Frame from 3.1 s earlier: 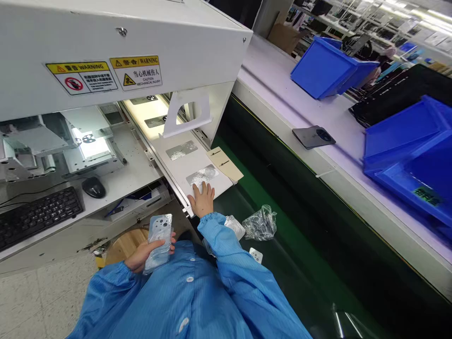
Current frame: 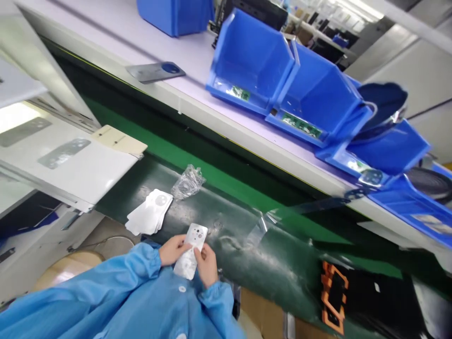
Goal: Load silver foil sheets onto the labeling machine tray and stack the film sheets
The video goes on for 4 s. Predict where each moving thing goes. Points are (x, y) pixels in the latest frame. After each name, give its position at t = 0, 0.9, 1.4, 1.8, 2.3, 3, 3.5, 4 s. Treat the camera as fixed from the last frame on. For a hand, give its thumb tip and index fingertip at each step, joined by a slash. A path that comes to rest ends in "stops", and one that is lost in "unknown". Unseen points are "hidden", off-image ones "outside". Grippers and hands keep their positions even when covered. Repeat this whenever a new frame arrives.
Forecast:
silver foil sheet: (191, 250) (94, 168) (78, 163) (78, 162) (69, 161) hidden hidden hidden
clear plastic sleeve: (187, 260) (62, 258) (61, 251) (62, 250) (77, 238) (201, 282) hidden hidden
crumpled clear plastic wrap: (188, 183) (188, 183) (188, 183) (188, 183) (188, 183) (192, 182) (220, 294) hidden
left hand: (195, 247)/(196, 245) (63, 262)/(74, 258) (56, 254)/(69, 256) (61, 252)/(72, 250) (75, 240)/(85, 237) (195, 190)/(195, 180) (200, 306)/(204, 295) outside
right hand: (194, 250)/(192, 248) (109, 152)/(114, 154) (85, 181)/(88, 172) (82, 179)/(84, 172) (73, 197)/(73, 184) (196, 285)/(196, 284) (215, 299)/(220, 293) (208, 275)/(208, 277)

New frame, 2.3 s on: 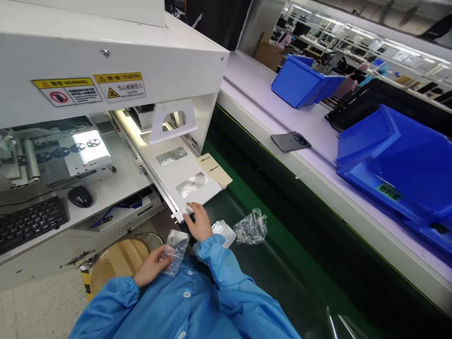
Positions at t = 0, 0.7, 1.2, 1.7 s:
clear plastic sleeve: (174, 252) outside hidden hidden
crumpled clear plastic wrap: (251, 228) (257, 232) outside hidden
left hand: (176, 256)/(176, 252) (265, 246)/(264, 234) outside outside
right hand: (185, 215)/(187, 204) outside outside outside

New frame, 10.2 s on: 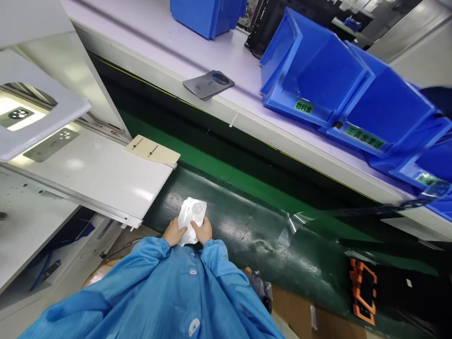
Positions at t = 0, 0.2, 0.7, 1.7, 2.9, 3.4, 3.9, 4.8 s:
pile of white film sheets: (191, 219) (191, 219) (187, 209) (177, 219) stops
stack of silver foil sheets: hidden hidden (197, 220) (184, 281) (65, 242) (66, 243) (70, 237) (60, 244)
silver foil sheet: hidden hidden hidden hidden (62, 167) outside outside outside
silver foil sheet: hidden hidden hidden hidden hidden hidden (95, 218) (136, 177)
left hand: (184, 224)/(181, 215) (182, 224)/(179, 215) (185, 220)/(186, 217) (196, 296)/(202, 275) (59, 232)/(90, 225) (60, 234)/(91, 228) (75, 230)/(93, 223) (59, 234)/(86, 225)
right hand: (193, 221)/(198, 217) (195, 223)/(199, 217) (198, 222)/(201, 218) (170, 253)/(169, 247) (112, 157)/(120, 157) (83, 183)/(85, 176) (95, 203)/(111, 201) (144, 173)/(149, 170)

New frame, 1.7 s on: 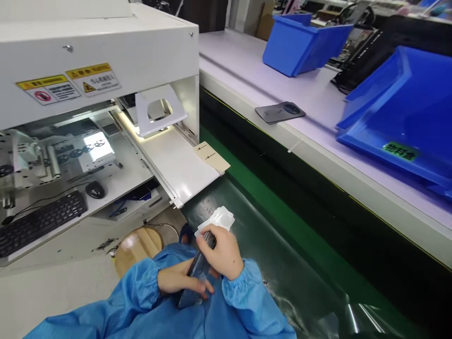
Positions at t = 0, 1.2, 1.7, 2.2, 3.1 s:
stack of silver foil sheets: (198, 270) (141, 196) (142, 196) (145, 194) (139, 196)
silver foil sheet: hidden (160, 151) (142, 136) (137, 132) (137, 132)
silver foil sheet: hidden hidden hidden (161, 189) (191, 174)
left hand: (203, 290)/(213, 279) (143, 188)/(155, 193) (143, 189)/(156, 195) (150, 191)/(157, 192) (142, 189)/(154, 192)
right hand: (196, 240)/(197, 235) (184, 154)/(188, 156) (164, 164)/(166, 161) (166, 179)/(173, 183) (198, 173)/(202, 172)

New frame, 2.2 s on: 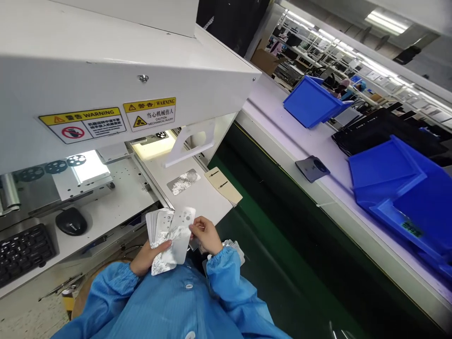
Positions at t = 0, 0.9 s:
silver foil sheet: (182, 234) (205, 205)
left hand: (171, 239)/(172, 234) (161, 237)/(168, 234)
right hand: (192, 223)/(195, 224) (214, 205)/(217, 203)

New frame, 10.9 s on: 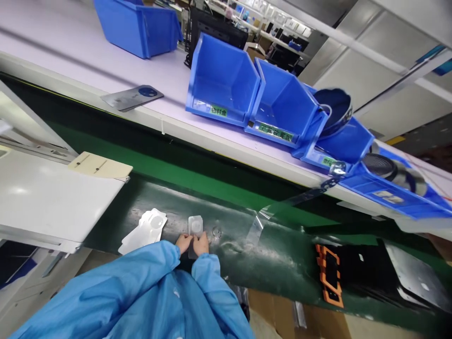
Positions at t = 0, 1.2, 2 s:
stack of silver-white sheets: (195, 235) outside outside
silver foil sheet: hidden (55, 210) (40, 199)
left hand: (198, 232)/(196, 236) outside/(21, 244) outside/(15, 250)

